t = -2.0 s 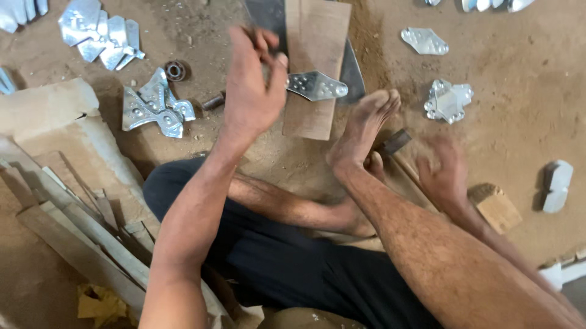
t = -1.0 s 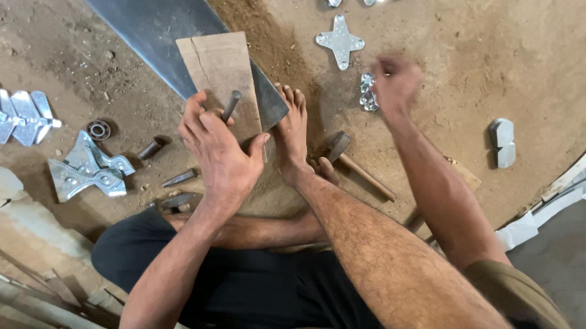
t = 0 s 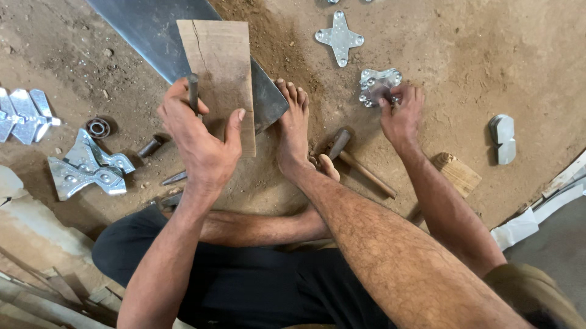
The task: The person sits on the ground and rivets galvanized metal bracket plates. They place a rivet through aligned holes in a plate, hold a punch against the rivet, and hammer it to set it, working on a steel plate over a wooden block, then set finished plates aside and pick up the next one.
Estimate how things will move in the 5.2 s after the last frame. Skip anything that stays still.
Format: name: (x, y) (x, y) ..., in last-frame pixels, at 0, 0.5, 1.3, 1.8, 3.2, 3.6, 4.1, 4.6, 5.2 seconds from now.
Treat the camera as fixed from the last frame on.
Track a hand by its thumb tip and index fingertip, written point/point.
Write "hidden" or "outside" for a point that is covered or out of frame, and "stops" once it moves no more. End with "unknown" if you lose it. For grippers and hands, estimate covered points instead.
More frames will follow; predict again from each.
wooden-handled hammer: (352, 158) (352, 158) (352, 158) (352, 158) (362, 77) (370, 96) (399, 100) (367, 94) (363, 92)
steel rod punch: (193, 92) (214, 76) (207, 67) (187, 59) (290, 92) (295, 95) (299, 96) (276, 84) (284, 88)
diamond-shaped galvanized plate: (382, 92) (253, 107) (235, 105) (248, 119) stops
left hand: (244, 114)/(195, 83) (252, 109)/(220, 107) (244, 95)/(216, 99) (222, 74)/(205, 78) (272, 99)/(293, 81) (276, 105)/(290, 91) (276, 104)/(293, 92) (264, 92)/(278, 85) (259, 97)/(281, 83)
right hand: (382, 101)/(394, 91) (275, 118)/(283, 107) (286, 97)/(290, 84) (360, 84)/(366, 78) (382, 111)/(391, 103) (381, 129)/(386, 109) (381, 131)/(392, 137) (377, 125)/(379, 113) (380, 130)/(388, 125)

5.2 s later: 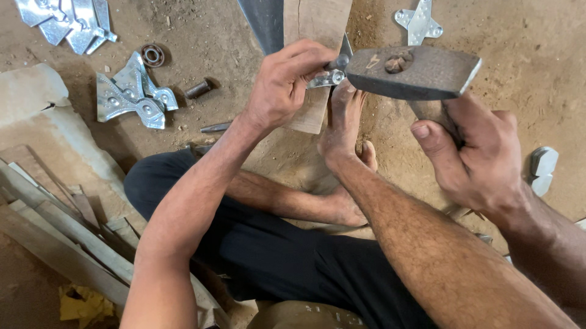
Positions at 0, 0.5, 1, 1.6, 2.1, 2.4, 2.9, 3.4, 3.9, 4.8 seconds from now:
wooden-handled hammer: (421, 87) (496, 103) (413, 93) (520, 89) (424, 77) (417, 90) (421, 101) (391, 132) (387, 127) (381, 121)
steel rod punch: (337, 63) (341, 64) (338, 69) (340, 70) (334, 48) (335, 65) (332, 54) (381, 49) (246, 41) (315, 38)
diamond-shaped galvanized plate: (320, 80) (320, 80) (320, 80) (320, 80) (320, 80) (320, 80) (320, 80) (308, 62) (317, 74) (300, 66)
left hand: (307, 67)/(337, 57) (305, 70)/(336, 57) (310, 74)/(334, 62) (311, 74)/(337, 64) (319, 63)/(334, 54) (317, 68)/(335, 58) (317, 63)/(331, 54) (336, 73)/(352, 41) (277, 57)/(255, 58) (309, 56)/(321, 47)
right hand: (428, 130)/(433, 128) (421, 131)/(421, 133) (414, 127)/(432, 132) (461, 128)/(447, 111) (428, 120)/(421, 98) (413, 116)/(413, 99) (429, 133)/(427, 132) (383, 103)/(385, 92) (333, 75)/(337, 67) (385, 141)/(394, 128)

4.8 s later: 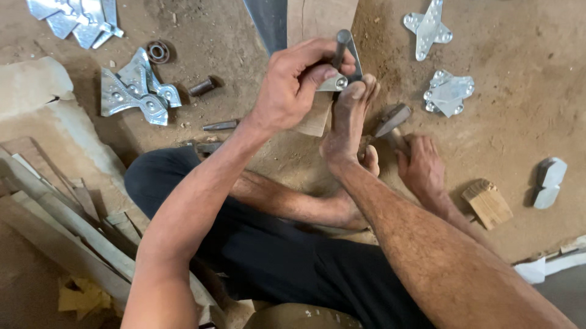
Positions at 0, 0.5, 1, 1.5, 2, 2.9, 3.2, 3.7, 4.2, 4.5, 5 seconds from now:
wooden-handled hammer: (396, 131) (431, 104) (475, 94) (543, 114) (448, 80) (551, 89) (456, 75) (441, 81) (546, 85) (441, 84) (540, 97)
steel rod punch: (340, 49) (349, 71) (356, 68) (357, 78) (341, 49) (348, 62) (344, 50) (345, 72) (351, 70) (345, 53) (350, 67)
left hand: (331, 67)/(345, 59) (318, 75)/(347, 63) (333, 73)/(352, 61) (331, 81)/(355, 70) (329, 60)/(344, 53) (320, 69)/(347, 55) (327, 62)/(349, 52) (323, 75)/(348, 63) (321, 77)/(349, 66) (329, 62)/(346, 55) (324, 69)/(348, 59)
right hand: (399, 151)/(409, 138) (447, 147)/(455, 120) (463, 141)/(482, 115) (465, 138)/(479, 110) (448, 127)/(465, 88) (433, 121)/(445, 88) (446, 125)/(467, 92) (435, 129)/(454, 101) (446, 124)/(461, 88) (438, 131)/(456, 107) (459, 136)/(472, 108)

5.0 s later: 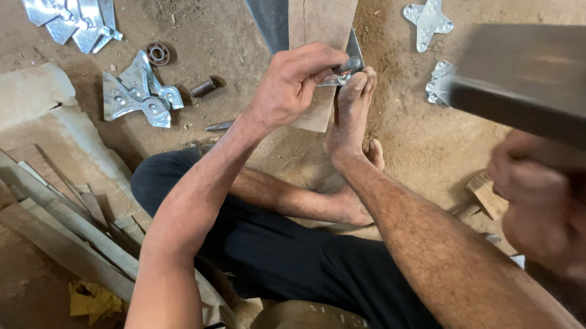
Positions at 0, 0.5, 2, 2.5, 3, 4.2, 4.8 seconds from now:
wooden-handled hammer: (524, 91) (410, 129) (435, 130) (435, 130) (435, 130) (423, 126) (519, 68)
steel rod punch: (347, 66) outside (286, 46) (262, 26) (258, 9) (349, 46) (362, 55)
diamond-shaped galvanized plate: (442, 83) (442, 83) (445, 80) (444, 93) (312, 49) (329, 68) (329, 68)
cracked wooden board: (320, 42) (320, 42) (320, 20) stops
left hand: (322, 69)/(344, 58) (278, 14)/outside (309, 91)/(279, 31) (309, 69)/(264, 12) (297, 54)/(265, 38) (338, 56)/(352, 45) (327, 64)/(360, 47)
right hand: (451, 129)/(463, 103) (412, 150)/(421, 130) (438, 88)/(454, 65) (457, 92)/(459, 86) (320, 68)/(325, 58) (429, 148)/(432, 144) (438, 143)/(442, 125)

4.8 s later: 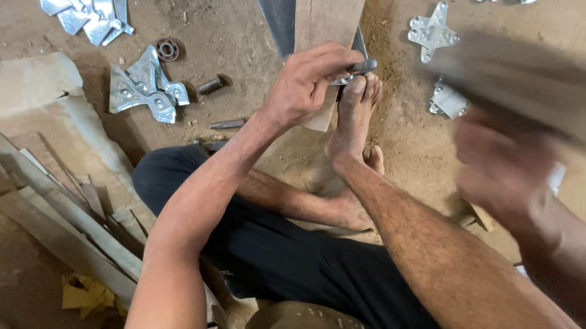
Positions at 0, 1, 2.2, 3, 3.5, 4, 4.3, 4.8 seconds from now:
wooden-handled hammer: (508, 91) (424, 77) (443, 78) (435, 76) (430, 77) (425, 72) (425, 86) (511, 96)
steel rod punch: (362, 67) (348, 74) (346, 56) (344, 56) (346, 67) (343, 67) (344, 58) (346, 64)
left hand: (328, 74)/(360, 59) (329, 72)/(357, 62) (325, 62)/(349, 52) (323, 63)/(347, 54) (323, 71)/(352, 63) (318, 69)/(348, 59) (326, 65)/(345, 54) (320, 69)/(346, 58)
right hand: (430, 156)/(435, 139) (433, 119)/(437, 102) (438, 123)/(443, 102) (435, 118)/(446, 90) (426, 118)/(434, 89) (438, 116)/(441, 107) (424, 127)/(436, 118) (459, 135)/(444, 129)

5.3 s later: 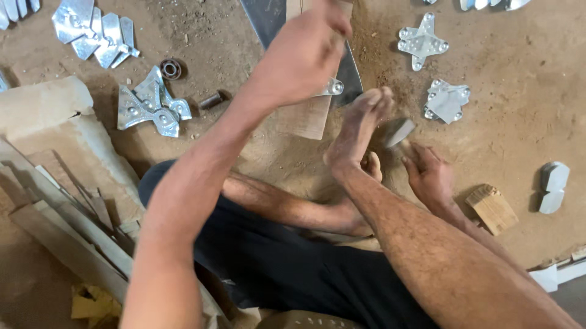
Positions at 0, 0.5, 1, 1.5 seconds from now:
wooden-handled hammer: (403, 139) (404, 148) (404, 159) (401, 144)
steel rod punch: (305, 50) (268, 20) (250, 54) (336, 49)
diamond-shaped galvanized plate: (325, 88) (322, 63) (316, 82) (325, 92)
left hand: (334, 48)/(337, 21) (296, 45)/(276, 37) (279, 66)/(261, 69) (329, 71)/(344, 62)
right hand: (409, 153)/(415, 139) (341, 82)/(343, 69) (349, 80)/(354, 71) (397, 158)/(412, 145)

